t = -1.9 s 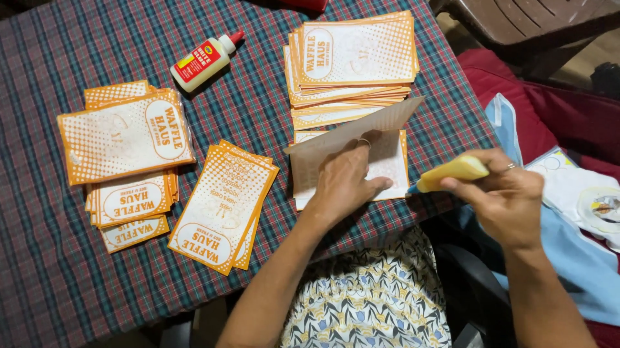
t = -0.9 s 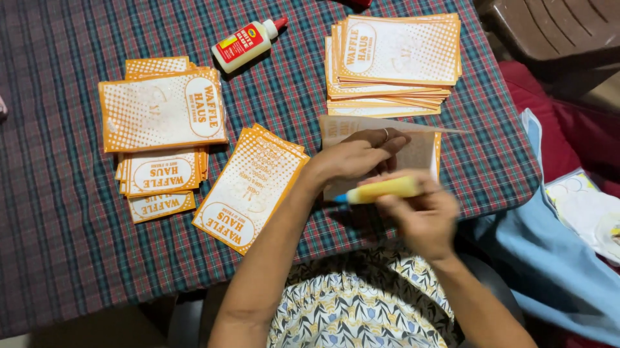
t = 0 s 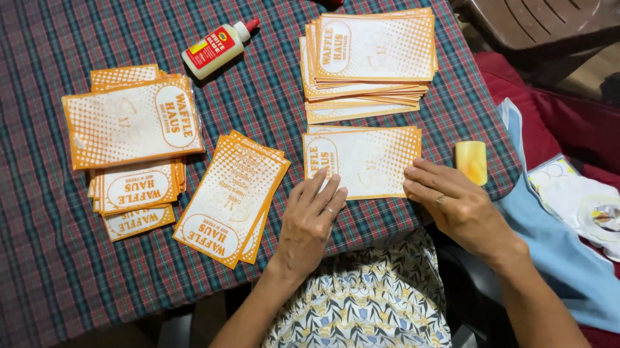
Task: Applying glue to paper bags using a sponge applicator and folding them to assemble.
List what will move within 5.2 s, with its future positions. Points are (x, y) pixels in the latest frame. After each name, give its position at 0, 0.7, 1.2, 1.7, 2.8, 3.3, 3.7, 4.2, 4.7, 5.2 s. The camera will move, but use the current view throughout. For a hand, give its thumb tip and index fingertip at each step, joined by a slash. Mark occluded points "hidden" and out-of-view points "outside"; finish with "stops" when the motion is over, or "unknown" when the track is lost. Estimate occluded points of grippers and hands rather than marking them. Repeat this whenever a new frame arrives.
yellow glue bottle with blue tip: (472, 163) (472, 163) (472, 163) hidden hidden (470, 165) (477, 166) (504, 152) (500, 151) (493, 153)
orange and white Waffle Haus paper bag: (362, 164) (363, 163) (364, 162) (360, 161) (370, 236) (221, 186) (219, 191) stops
left hand: (337, 202)/(344, 189) (339, 197)/(342, 182) (337, 193)/(341, 180) (393, 173)/(387, 156) (359, 246)/(374, 225) (268, 202)/(235, 179) (343, 192)/(350, 177) (345, 185)/(340, 181) (347, 152)/(343, 147) (366, 181)/(370, 181)
right hand: (417, 198)/(405, 186) (416, 197)/(404, 182) (412, 188)/(405, 174) (411, 194)/(405, 131) (429, 180)/(422, 134) (455, 171)/(480, 129) (468, 164)/(469, 150) (508, 156)/(519, 140) (502, 155)/(520, 140) (491, 157)/(512, 142)

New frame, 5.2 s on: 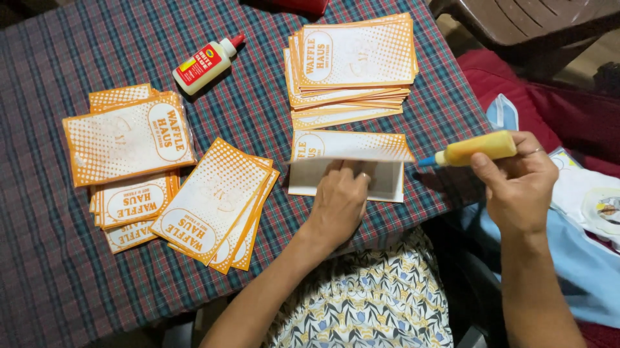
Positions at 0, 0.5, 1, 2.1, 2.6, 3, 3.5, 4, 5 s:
yellow glue bottle with blue tip: (475, 150) (441, 144) (440, 136) (378, 192) (322, 184) (464, 177) (449, 166) hidden hidden
left hand: (356, 184)/(359, 184) (378, 170)/(368, 135) (380, 185)/(370, 133) (362, 141)/(362, 154) (359, 127)/(359, 153) (353, 210)/(355, 206) (324, 204)/(334, 187) (334, 203)/(336, 185) (378, 172)/(303, 128)
right hand: (475, 155)/(495, 138) (435, 147)/(454, 136) (436, 138)/(455, 130) (375, 200)/(384, 185) (322, 190)/(327, 175) (466, 165)/(481, 147) (435, 172)/(434, 156) (395, 201)/(395, 148) (390, 203)/(393, 137)

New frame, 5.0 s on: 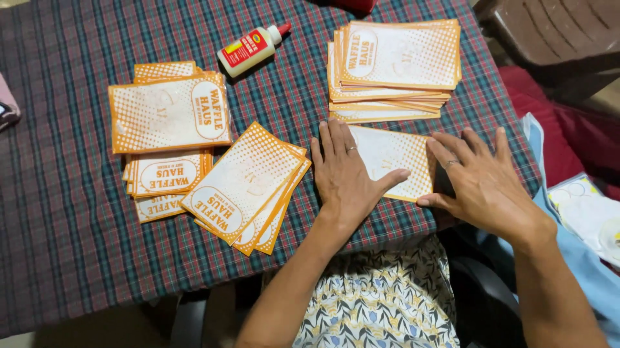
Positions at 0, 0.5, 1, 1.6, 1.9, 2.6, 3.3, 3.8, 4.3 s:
orange and white Waffle Haus paper bag: (378, 162) (388, 199) (260, 188) (253, 185) stops
orange and white Waffle Haus paper bag: (400, 55) (399, 56) (386, 133) (377, 169) stops
left hand: (410, 173)/(340, 121) (401, 244)/(405, 191) (243, 188)/(222, 156) (353, 195)/(367, 187) (365, 188)/(360, 186) (366, 172)/(359, 174) (399, 185)/(386, 200) (394, 183)/(389, 196) (423, 200)/(398, 185)
right hand: (419, 204)/(429, 139) (431, 94)/(425, 60) (440, 177)/(410, 153) (451, 201)/(442, 173) (470, 189)/(460, 176) (450, 200)/(418, 183) (476, 194)/(480, 174) (423, 213)/(432, 204) (431, 219)/(424, 215)

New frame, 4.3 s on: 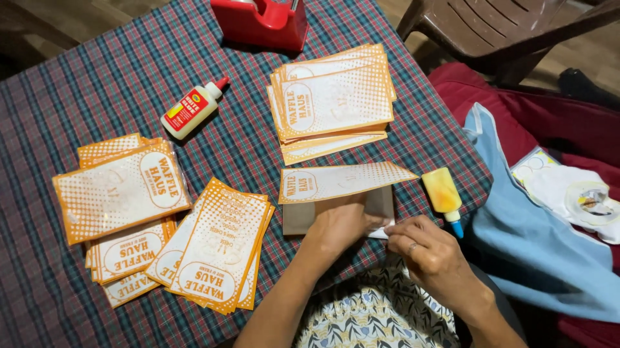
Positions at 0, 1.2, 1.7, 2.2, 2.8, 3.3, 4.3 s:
yellow glue bottle with blue tip: (443, 193) (449, 182) (426, 173) (427, 173) (457, 209) (423, 217) (433, 201)
left hand: (388, 220)/(364, 207) (384, 220)/(363, 202) (388, 224)/(362, 210) (391, 247)/(359, 215) (386, 222)/(351, 226) (367, 224)/(354, 201) (357, 210)/(357, 200)
right hand: (397, 241)/(390, 239) (436, 190)/(448, 169) (417, 177)/(430, 161) (418, 178)/(431, 164) (453, 215)/(467, 198) (418, 222)/(427, 208) (434, 201)/(454, 181)

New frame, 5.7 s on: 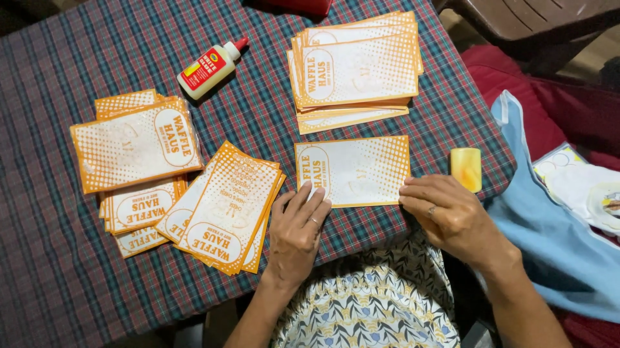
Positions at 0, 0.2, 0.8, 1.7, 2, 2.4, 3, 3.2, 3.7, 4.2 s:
orange and white Waffle Haus paper bag: (353, 172) (353, 172) (354, 175) (368, 206) (306, 222) (219, 211) stops
orange and white Waffle Haus paper bag: (358, 71) (358, 71) (358, 71) (358, 72) (360, 94) (353, 173) (360, 169) stops
left hand: (327, 210)/(329, 203) (321, 213)/(330, 202) (371, 175)/(377, 137) (377, 256)/(386, 189) (280, 229)/(276, 197) (321, 202)/(314, 185) (346, 200)/(345, 197) (347, 199)/(343, 198) (356, 183)/(344, 186) (383, 182)/(386, 159)
right hand: (411, 198)/(397, 201) (410, 195)/(398, 180) (409, 205)/(397, 145) (393, 109)/(373, 80) (413, 118)/(380, 111) (406, 194)/(380, 183) (446, 183)/(425, 171) (461, 181)/(438, 170) (423, 187)/(407, 187) (449, 173)/(480, 133)

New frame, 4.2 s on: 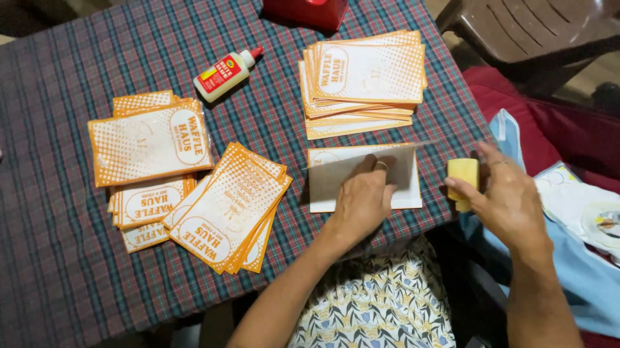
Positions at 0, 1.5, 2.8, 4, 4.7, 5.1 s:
yellow glue bottle with blue tip: (462, 181) (457, 185) (421, 192) (464, 179) stops
orange and white Waffle Haus paper bag: (364, 175) (365, 159) (361, 173) stops
left hand: (386, 188)/(389, 166) (406, 197)/(389, 150) (385, 170)/(390, 167) (335, 213)/(346, 196) (406, 179)/(399, 155) (324, 168)/(304, 148)
right hand: (449, 181)/(478, 145) (457, 189)/(467, 180) (424, 190)/(440, 171) (412, 205)/(406, 196) (410, 208)/(405, 148) (409, 209)/(405, 145)

